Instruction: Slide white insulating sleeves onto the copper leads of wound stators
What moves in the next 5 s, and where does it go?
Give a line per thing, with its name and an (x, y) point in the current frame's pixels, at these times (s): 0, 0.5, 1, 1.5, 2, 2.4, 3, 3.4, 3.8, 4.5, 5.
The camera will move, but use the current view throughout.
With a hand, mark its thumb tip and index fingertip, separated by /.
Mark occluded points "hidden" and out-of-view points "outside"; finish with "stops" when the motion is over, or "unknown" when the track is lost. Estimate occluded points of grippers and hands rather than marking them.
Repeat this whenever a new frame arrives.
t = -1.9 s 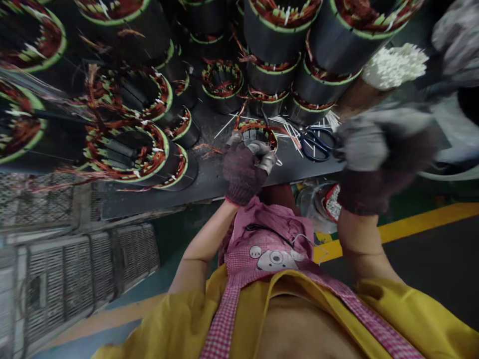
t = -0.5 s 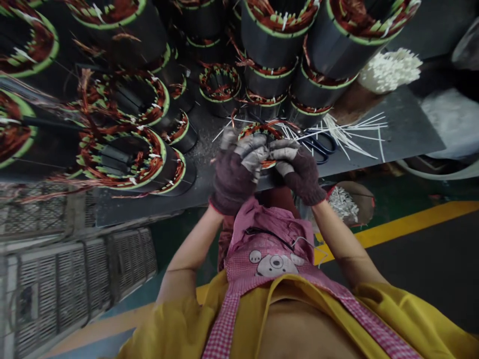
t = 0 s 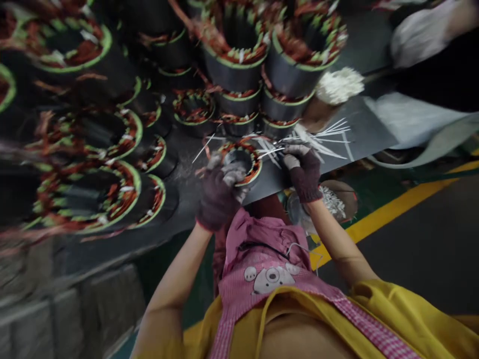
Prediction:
copper-wound stator with green rim: (240, 166) (235, 166) (229, 166) (230, 167) (232, 166) (231, 167) (230, 165) (231, 165) (230, 164) (231, 164) (229, 168)
white plastic tie strip: (269, 151) (265, 140) (261, 131) (269, 139) (265, 145) stops
white plastic tie strip: hidden hidden (341, 99) (260, 186) (235, 165) (245, 183) (245, 181) (247, 181) (252, 173) (231, 144) (224, 152)
right hand: (288, 156)/(285, 152) (325, 102)/(325, 102) (352, 108)/(342, 104) (280, 215)/(276, 217) (250, 187)/(249, 188) (250, 186)/(248, 187) (249, 180)/(250, 184) (247, 180)/(249, 183) (258, 173)/(255, 173) (274, 160)/(270, 163) (278, 154)/(275, 156)

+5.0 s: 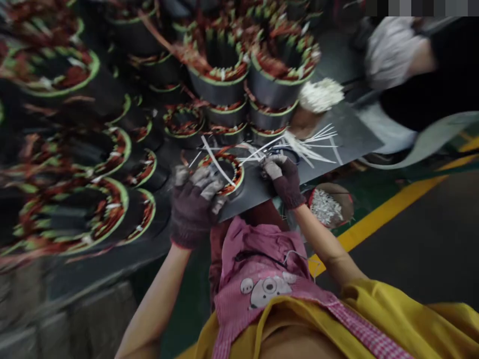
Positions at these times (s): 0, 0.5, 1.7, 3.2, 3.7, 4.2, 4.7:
copper-wound stator with green rim: (223, 177) (228, 173) (231, 170) (229, 169) (230, 170) (227, 169) (222, 168)
white plastic tie strip: (259, 152) (252, 130) (236, 122) (234, 121) (235, 122) (228, 125) (226, 115)
white plastic tie strip: hidden (338, 104) (252, 196) (245, 180) (234, 179) (254, 160) (218, 164)
left hand: (225, 194)/(226, 185) (234, 192)/(236, 180) (240, 188)/(234, 182) (244, 180)/(242, 179) (242, 184)/(237, 174) (241, 174)/(238, 174) (239, 192)/(242, 171)
right hand: (271, 160)/(269, 162) (323, 115)/(326, 109) (269, 217)/(266, 216) (249, 179)/(251, 182) (243, 188)/(247, 193) (235, 162)/(229, 154) (279, 164)/(283, 163)

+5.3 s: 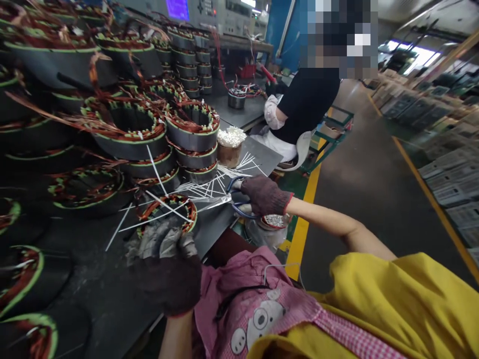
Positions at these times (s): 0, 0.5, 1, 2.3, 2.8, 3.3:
copper-wound stator with green rim: (168, 221) (170, 222) (169, 224) (168, 225) (167, 223) (157, 258)
dark blue-handled scissors: (234, 197) (232, 205) (229, 195) (230, 185) stops
white plastic tie strip: (165, 206) (156, 220) (156, 220) hidden hidden hidden
white plastic tie strip: (166, 214) (179, 213) hidden hidden hidden hidden
white plastic strip offcut: (118, 227) (118, 227) (118, 227) (118, 227) (118, 227) (114, 238)
left hand: (186, 237)/(181, 229) (185, 239)/(181, 237) (186, 240)/(181, 234) (175, 253)/(173, 246) (192, 250)/(202, 237) (184, 262)/(179, 254)
right hand: (235, 209)/(235, 191) (237, 212)/(241, 200) (234, 204)/(240, 192) (230, 188)/(234, 184) (198, 216)/(186, 210) (138, 230)/(131, 234)

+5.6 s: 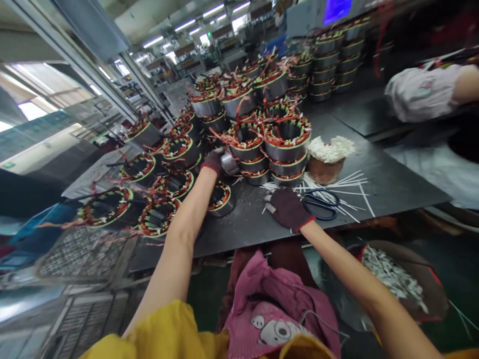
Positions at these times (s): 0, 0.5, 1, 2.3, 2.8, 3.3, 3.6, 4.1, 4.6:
copper-wound stator with green rim: hidden (219, 176) (261, 213) (258, 208) (258, 211) (259, 209) (258, 207) (250, 207) (252, 208)
white plastic tie strip: hidden hidden hidden hidden hidden hidden hidden (347, 155) (321, 169)
right hand: (267, 204)/(266, 202) (268, 202)/(265, 198) (273, 199)/(271, 194) (264, 205)/(261, 188) (253, 231)/(256, 221) (255, 229)/(260, 221) (253, 224)/(259, 224) (342, 163)/(342, 159) (323, 188)/(323, 182)

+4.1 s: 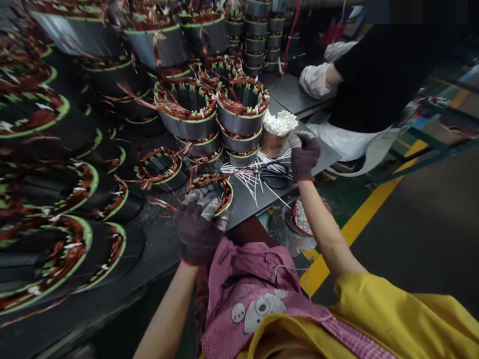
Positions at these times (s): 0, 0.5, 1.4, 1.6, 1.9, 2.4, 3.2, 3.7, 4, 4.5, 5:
white plastic tie strip: (293, 130) (284, 141) (236, 215) (243, 217) (236, 220) (236, 219) (232, 208) (231, 207) (231, 205) (245, 200) hidden
right hand: (290, 137)/(289, 134) (289, 160)/(285, 155) (256, 244)/(255, 240) (269, 248)/(268, 243) (259, 252)/(258, 248) (255, 237)/(258, 233) (232, 211)/(235, 213) (231, 210)/(234, 212) (229, 208)/(231, 208) (234, 207)/(230, 202) unknown

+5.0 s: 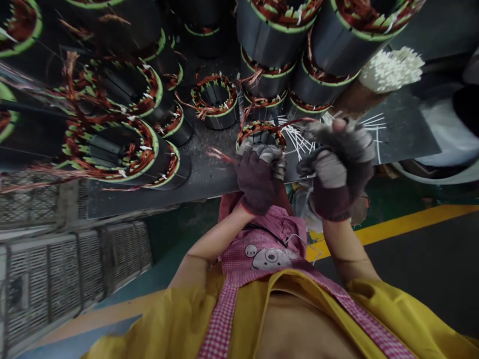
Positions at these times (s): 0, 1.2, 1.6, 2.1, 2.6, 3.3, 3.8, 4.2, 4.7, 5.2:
copper-wound stator with green rim: (261, 145) (261, 153) (253, 145) (254, 145) (253, 144) (252, 144) (253, 144) (253, 145) (252, 146) (250, 142)
white plastic tie strip: hidden (267, 118) (297, 126) (297, 127) (296, 128) hidden hidden (302, 125) (282, 101) (274, 90)
white plastic tie strip: hidden (397, 94) (277, 174) (258, 145) (266, 165) (274, 158) (261, 138) (252, 125) (242, 127) (246, 125)
left hand: (280, 163)/(278, 157) (274, 170)/(276, 160) (264, 164)/(258, 158) (259, 165)/(259, 157) (263, 158)/(263, 161) (264, 157)/(262, 160) (266, 147)/(259, 139) (246, 165)/(252, 157) (253, 169)/(262, 162) (260, 167)/(259, 158)

